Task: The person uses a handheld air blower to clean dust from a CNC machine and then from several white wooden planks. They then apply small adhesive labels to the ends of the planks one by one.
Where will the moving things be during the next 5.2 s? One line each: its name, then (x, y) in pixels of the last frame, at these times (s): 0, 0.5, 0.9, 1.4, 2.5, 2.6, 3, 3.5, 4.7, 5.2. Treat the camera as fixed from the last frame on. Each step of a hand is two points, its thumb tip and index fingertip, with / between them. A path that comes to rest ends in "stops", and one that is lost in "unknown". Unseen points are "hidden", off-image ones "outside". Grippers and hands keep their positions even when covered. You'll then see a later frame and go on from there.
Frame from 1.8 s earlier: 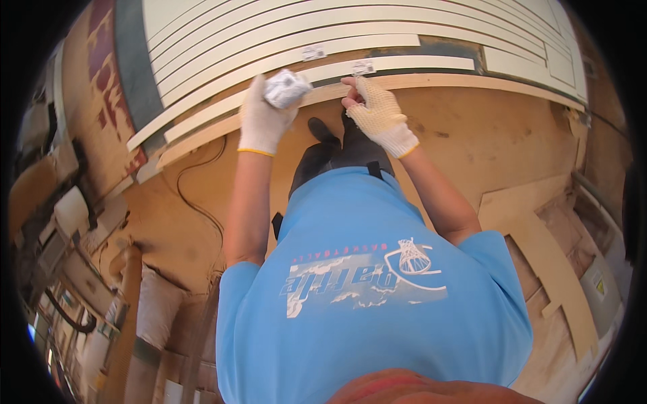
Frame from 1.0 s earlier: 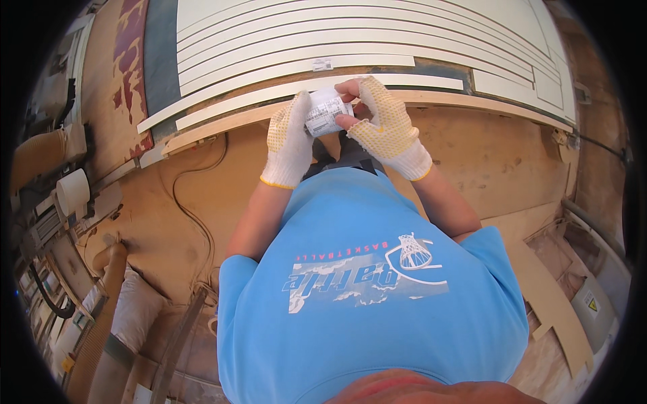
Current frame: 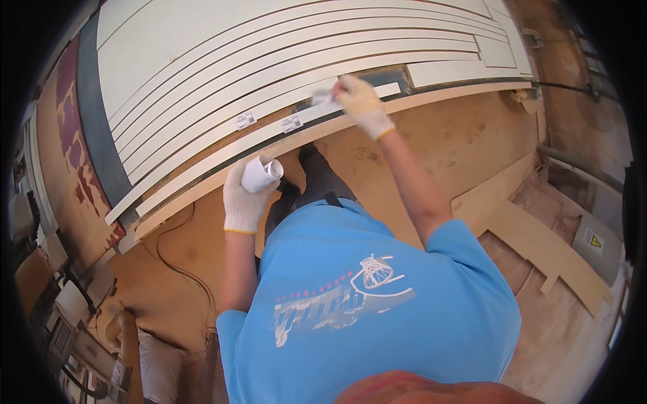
roll of white adhesive labels: (262, 174) (269, 162) (282, 156) (284, 158) (278, 123) (280, 121) (286, 129) (267, 141) (255, 158) (254, 157)
small white printed label: (323, 98) (315, 68) (326, 93) (317, 88) (313, 72) stops
small white printed label: hidden hidden hidden hidden hidden hidden hidden (322, 63) (294, 73) (288, 73)
short narrow white plank: (210, 139) (210, 139) (234, 140) (210, 165) stops
left hand: (243, 162)/(265, 156) (247, 148)/(270, 146) (258, 144)/(280, 142) (259, 144)/(282, 141) (271, 134)/(269, 124) (277, 127)/(273, 119) (269, 125)/(278, 124) (265, 133)/(262, 127) (244, 147)/(252, 139) (235, 143)/(251, 138)
right hand: (335, 93)/(335, 92) (323, 65)/(323, 67) (333, 100)/(334, 100) (320, 83)/(323, 85) (337, 73)/(332, 73) (326, 91)/(315, 89) (294, 117)/(295, 105) (332, 62)/(334, 65) (307, 65)/(306, 67) (303, 67)/(304, 68)

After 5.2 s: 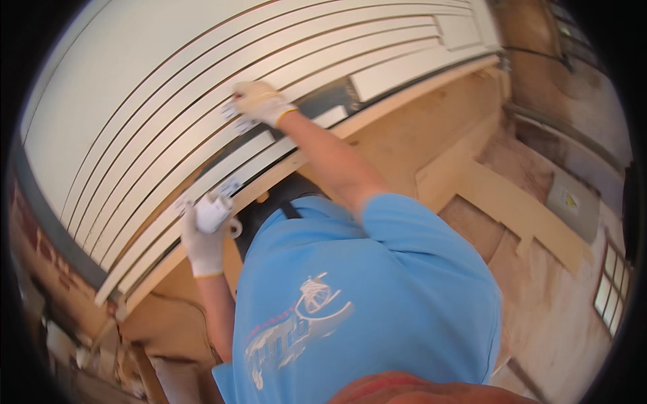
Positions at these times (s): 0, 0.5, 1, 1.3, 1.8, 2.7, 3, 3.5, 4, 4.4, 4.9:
roll of white adhesive labels: (213, 211) (230, 207) (223, 207) (226, 193) (231, 179) (242, 185) (238, 182) (240, 189) stops
small white printed label: (229, 109) (253, 99) (248, 100) stops
left hand: (193, 202)/(207, 192) (202, 202)/(220, 190) (228, 216)/(228, 193) (224, 200)/(230, 190) (214, 172)/(231, 163) (249, 189)/(237, 177) (223, 170)/(238, 161) (230, 178)/(237, 170) (217, 179)/(231, 172) stops
right hand: (244, 95)/(246, 93) (257, 92)/(261, 87) (207, 93)/(196, 83) (299, 43)/(294, 32) (243, 179)/(235, 164) (248, 183)/(245, 174) (250, 177)/(248, 167) (249, 181)/(245, 172) stops

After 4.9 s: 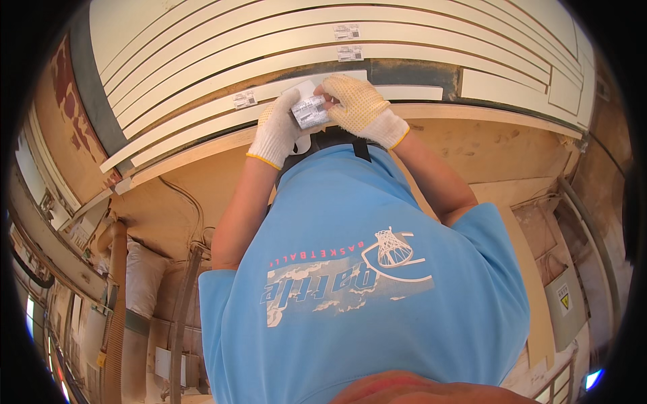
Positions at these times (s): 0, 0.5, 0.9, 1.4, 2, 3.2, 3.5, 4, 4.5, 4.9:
roll of white adhesive labels: (309, 109) (309, 110) (311, 111) (312, 111) (313, 110) (306, 99) (313, 96) (309, 99) (283, 88) (265, 87)
small white printed label: hidden hidden hidden hidden hidden hidden hidden hidden (306, 41) outside
left hand: (295, 90)/(306, 90) (296, 91)/(306, 91) (296, 91)/(307, 92) (295, 90)/(308, 91) (304, 95)/(314, 96) (292, 77)/(313, 75) (289, 78)/(303, 78) (288, 79)/(301, 79) (295, 96)/(282, 78) (253, 83)/(259, 73)
right hand: (326, 103)/(320, 94) (325, 105)/(321, 96) (327, 105)/(321, 94) (329, 103)/(322, 93) (332, 101)/(326, 93) (324, 89)/(324, 83) (327, 87)/(320, 82) (329, 87)/(319, 83) (342, 36)/(343, 33) outside

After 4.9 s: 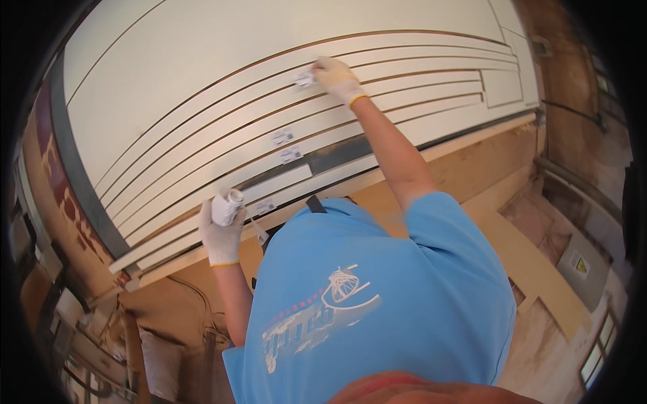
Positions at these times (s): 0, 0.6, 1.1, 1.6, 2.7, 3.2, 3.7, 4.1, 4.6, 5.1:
roll of white adhesive labels: (226, 206) (241, 206) (238, 206) (247, 208) (244, 195) (237, 185) (229, 191) (209, 223) (192, 236) (193, 279)
small white printed label: (305, 79) (297, 69) (301, 71) (301, 71) (301, 71) (301, 71) (301, 71) (301, 71) (296, 76) (263, 81)
left hand: (216, 205)/(219, 195) (217, 200)/(236, 190) (209, 198)/(235, 188) (221, 200)/(248, 192) (218, 186)/(238, 178) (220, 172)/(242, 166) (216, 190)/(228, 181) (215, 210)/(210, 203) (170, 241)/(185, 221) (176, 288)/(180, 270)
right hand: (312, 72)/(313, 71) (306, 61)/(313, 57) (325, 17)/(333, 14) (328, 73)/(329, 72) (324, 73)/(326, 74) (315, 78)/(321, 74) (307, 71)/(318, 74) (286, 88)/(296, 90) (302, 74)/(308, 77) (279, 84)/(281, 85)

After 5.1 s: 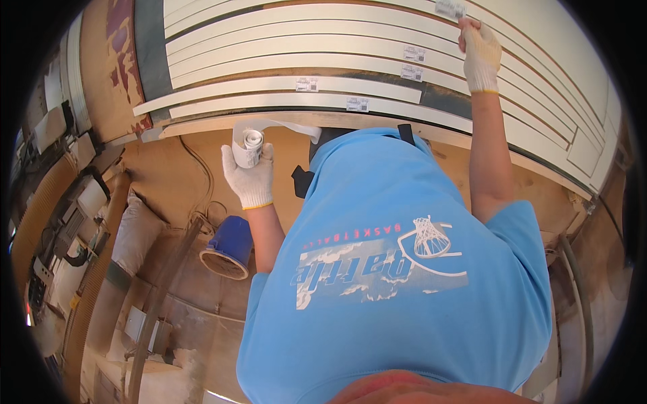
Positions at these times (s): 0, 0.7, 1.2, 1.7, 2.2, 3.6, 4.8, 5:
roll of white adhesive labels: (248, 145) (226, 118) (240, 110) (238, 114) (236, 111) (234, 116) (233, 170) (238, 185)
small white printed label: (450, 9) (419, 108) (452, 105) (462, 112) (463, 109) (463, 116) (418, 169) (520, 108)
left hand: (220, 147)/(238, 129) (233, 116)/(229, 107) (252, 107)/(251, 100) (253, 114)/(254, 108) (246, 111)/(247, 105) (243, 114)/(247, 111) (225, 174)/(220, 161) (235, 188)/(228, 175)
right hand: (462, 24)/(458, 25) (423, 114)/(425, 115) (432, 114)/(446, 112) (436, 119)/(453, 118) (433, 114)/(454, 113) (435, 123)/(455, 117) (417, 171)/(416, 167) (486, 135)/(498, 116)

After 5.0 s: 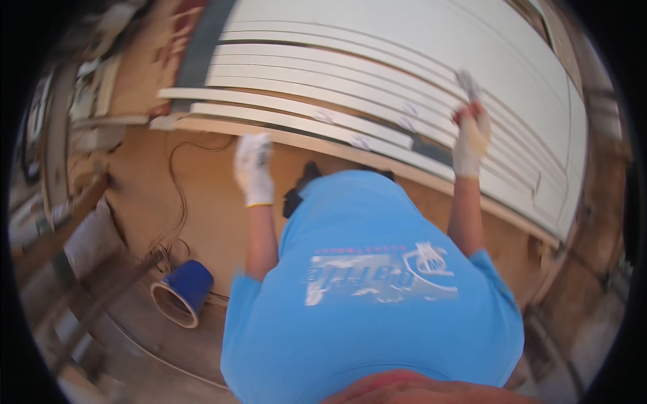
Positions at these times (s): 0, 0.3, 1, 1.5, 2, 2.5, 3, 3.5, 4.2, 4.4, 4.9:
roll of white adhesive labels: (256, 149) (245, 161) (259, 150) (264, 152) (265, 147) (263, 150) (265, 108) (295, 103) (280, 108) (285, 107) (307, 99)
small white printed label: (467, 84) (404, 107) (412, 128) (413, 127) (435, 135) (497, 139) (475, 136) (470, 125) (444, 124) (449, 124) (471, 119)
long narrow white plank: (395, 118) (395, 118) (395, 118) (390, 115) (392, 114) (433, 111) stops
left hand: (253, 149)/(251, 139) (240, 159)/(240, 147) (259, 148)/(262, 139) (269, 149)/(269, 139) (274, 142)/(276, 140) (266, 145)/(268, 137) (259, 111)/(260, 97) (289, 105)/(287, 91) (273, 112)/(273, 96) (279, 110)/(278, 94) (299, 101)/(299, 87)
right hand: (453, 110)/(459, 102) (402, 139)/(406, 115) (424, 148)/(418, 135) (431, 155)/(425, 139) (449, 159)/(441, 142) (483, 148)/(496, 138) (489, 150)/(482, 154) (486, 143)/(481, 144) (463, 144)/(458, 145) (468, 143)/(463, 144) (487, 137)/(482, 139)

